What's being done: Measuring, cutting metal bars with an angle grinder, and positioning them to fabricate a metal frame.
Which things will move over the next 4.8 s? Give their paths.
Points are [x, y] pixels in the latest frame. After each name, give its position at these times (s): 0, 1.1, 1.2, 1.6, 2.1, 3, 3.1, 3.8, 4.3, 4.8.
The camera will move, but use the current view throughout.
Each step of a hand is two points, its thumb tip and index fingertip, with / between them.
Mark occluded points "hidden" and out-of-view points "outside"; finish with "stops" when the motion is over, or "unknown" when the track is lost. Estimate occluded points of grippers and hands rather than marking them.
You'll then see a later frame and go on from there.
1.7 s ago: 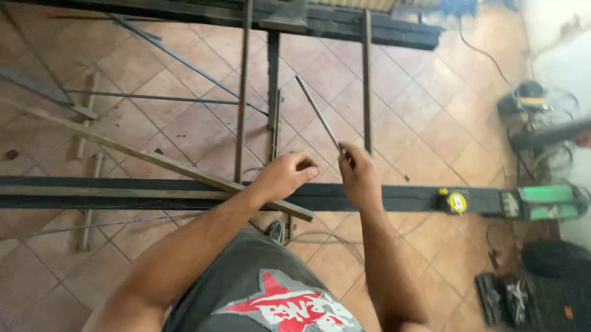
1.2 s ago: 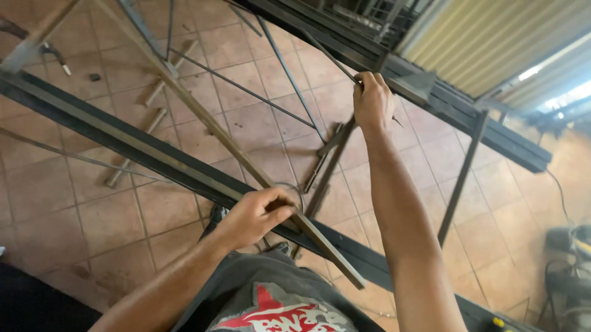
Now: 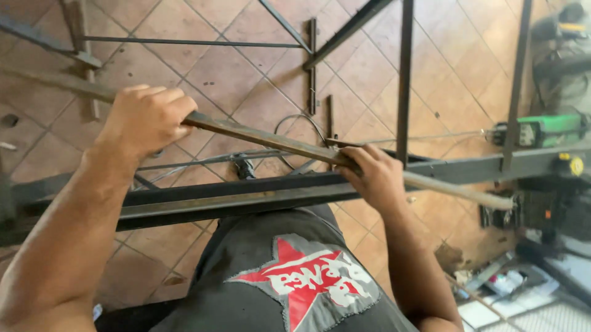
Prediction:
long rusty square metal bar: [245, 133] [398, 172] [404, 173] [461, 187] stops
black angle grinder: hidden hidden hidden hidden hidden outside outside outside outside [479, 280]
left hand: [195, 130]/[179, 114] [360, 167]/[352, 157] [360, 167]/[356, 153] [464, 279]/[468, 273] outside outside outside outside outside [442, 306]/[437, 293]
right hand: [339, 171]/[341, 151] [454, 175]/[466, 167] [465, 182]/[476, 174] [447, 294]/[449, 288] outside outside outside outside outside [492, 277]/[476, 257]

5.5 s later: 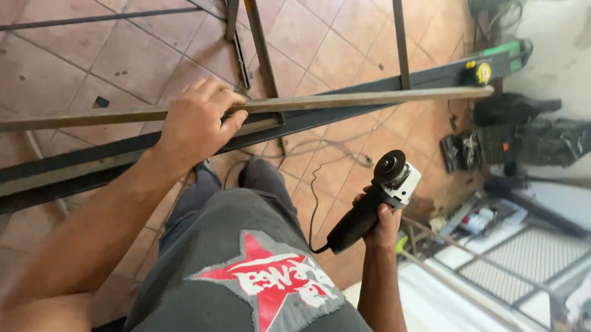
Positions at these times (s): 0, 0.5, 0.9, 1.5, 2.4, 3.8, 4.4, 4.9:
long rusty square metal bar: [249, 106] [261, 106] [251, 116] [215, 115] [220, 124] [204, 125] [198, 125] [199, 126]
black angle grinder: [371, 205] [376, 184] [377, 190] [352, 197] [343, 194] [331, 179] stops
left hand: [244, 110]/[242, 102] [250, 125]/[245, 105] [259, 131]/[243, 118] [247, 121]/[239, 120] [231, 139]/[210, 129] stops
right hand: [382, 204]/[378, 188] [400, 171]/[371, 165] [397, 183]/[375, 172] [367, 182]/[348, 178] [357, 174]/[343, 176] [341, 145]/[319, 168] [346, 150]/[323, 171] [341, 155]/[325, 171]

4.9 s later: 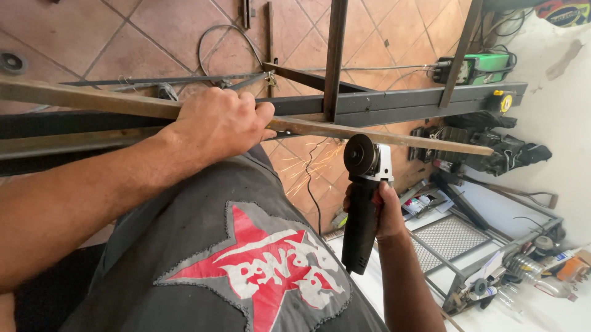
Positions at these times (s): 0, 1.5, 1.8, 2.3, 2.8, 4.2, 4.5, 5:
right hand: [382, 180]/[357, 187] [387, 169]/[359, 176] [374, 191]/[360, 200] [375, 172]/[368, 183] [388, 164]/[354, 183] [383, 173]/[357, 171] [388, 179]/[355, 181] [375, 166]/[357, 187]

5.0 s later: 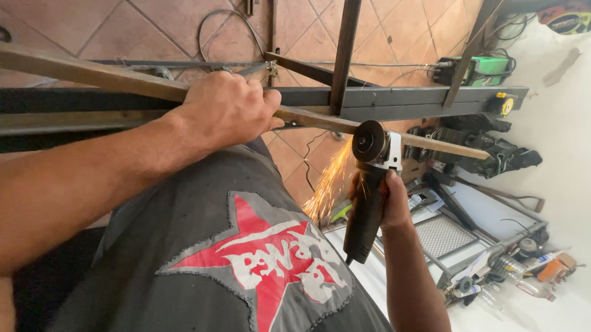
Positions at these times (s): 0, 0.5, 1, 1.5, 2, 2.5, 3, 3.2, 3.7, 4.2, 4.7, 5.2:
long rusty square metal bar: [245, 105] [245, 105] [245, 106] [245, 105] [259, 111] [266, 107] [261, 102] [260, 102] [256, 103] stops
black angle grinder: [370, 189] [369, 190] [368, 190] [366, 192] [372, 210] [370, 203] [368, 195] [369, 194] [370, 189] [371, 195] [369, 191] [377, 183]
left hand: [280, 119]/[257, 104] [280, 119]/[257, 104] [280, 118]/[257, 103] [282, 117]/[258, 103] [276, 125]/[262, 105] [281, 119]/[265, 102] [281, 115]/[263, 99] [280, 113]/[263, 101] [282, 108]/[263, 103] [284, 108]/[261, 104] [284, 108]/[262, 103] [280, 104]/[261, 103]
right hand: [380, 163]/[360, 184] [390, 170]/[355, 177] [383, 173]/[358, 175] [383, 173]/[353, 172] [394, 198]/[370, 192] [384, 181]/[376, 187] [383, 175]/[367, 178] [388, 173]/[369, 179] [392, 173]/[359, 175] [389, 176]/[365, 180] [390, 174]/[359, 173] [388, 152]/[375, 178]

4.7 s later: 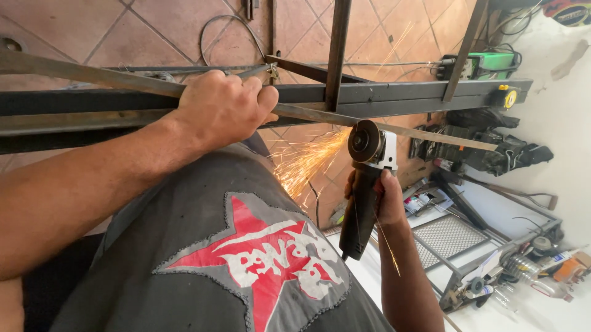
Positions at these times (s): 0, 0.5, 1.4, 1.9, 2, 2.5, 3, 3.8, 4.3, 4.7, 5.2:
long rusty square metal bar: [245, 102] [244, 102] [248, 105] [245, 104] [246, 103] [244, 101] [243, 100] [246, 102] [244, 100] [245, 97] [258, 96]
black angle grinder: [366, 188] [371, 179] [363, 195] [367, 187] [369, 185] [370, 176] [370, 177] [366, 192] [370, 183] [364, 194] [354, 241]
left hand: [276, 107]/[254, 103] [272, 103]/[253, 103] [275, 103]/[254, 106] [274, 104]/[255, 106] [274, 102]/[255, 104] [266, 98]/[255, 104] [269, 99]/[255, 101] [266, 97]/[257, 103] [270, 100]/[257, 103] [273, 100]/[258, 100] [266, 115]/[236, 93]
right hand: [386, 170]/[355, 171] [381, 148]/[369, 174] [381, 175]/[359, 180] [388, 168]/[359, 175] [390, 164]/[356, 174] [388, 150]/[370, 165] [380, 145]/[367, 164] [386, 171]/[356, 182] [391, 159]/[358, 173] [377, 174]/[361, 173] [356, 233]/[353, 215]

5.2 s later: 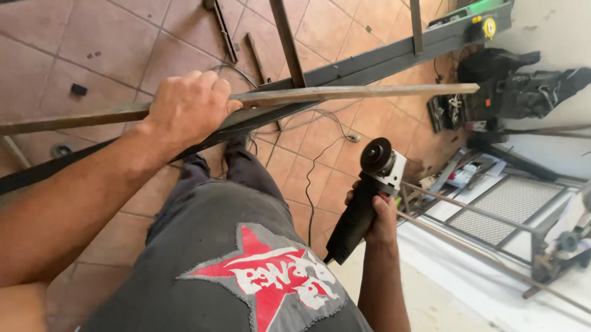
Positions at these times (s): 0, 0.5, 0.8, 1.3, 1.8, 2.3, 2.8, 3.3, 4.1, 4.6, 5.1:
long rusty square metal bar: [240, 101] [436, 119] [436, 119] [436, 119] [436, 119] [436, 119] [436, 119] [436, 119] [436, 119] [260, 105] [259, 101]
black angle grinder: [368, 198] [463, 255] [538, 324] [586, 292] outside outside outside hidden hidden hidden hidden
left hand: [245, 108]/[214, 98] [386, 229]/[375, 217] [442, 309]/[442, 278] [506, 270]/[503, 248] [557, 249]/[559, 240] [539, 238]/[545, 228] [518, 221]/[515, 211] [457, 224]/[452, 215] [312, 106]/[304, 109] [279, 107]/[248, 100] [282, 100]/[251, 96]
right hand: [374, 196]/[368, 182] [446, 237]/[445, 227] [498, 299]/[489, 278] [499, 295]/[494, 285] [511, 280]/[508, 274] [545, 273]/[538, 264] [534, 248]/[529, 238] [466, 236]/[456, 228] [399, 98]/[377, 97] [423, 73]/[409, 69] [425, 41]/[423, 43]

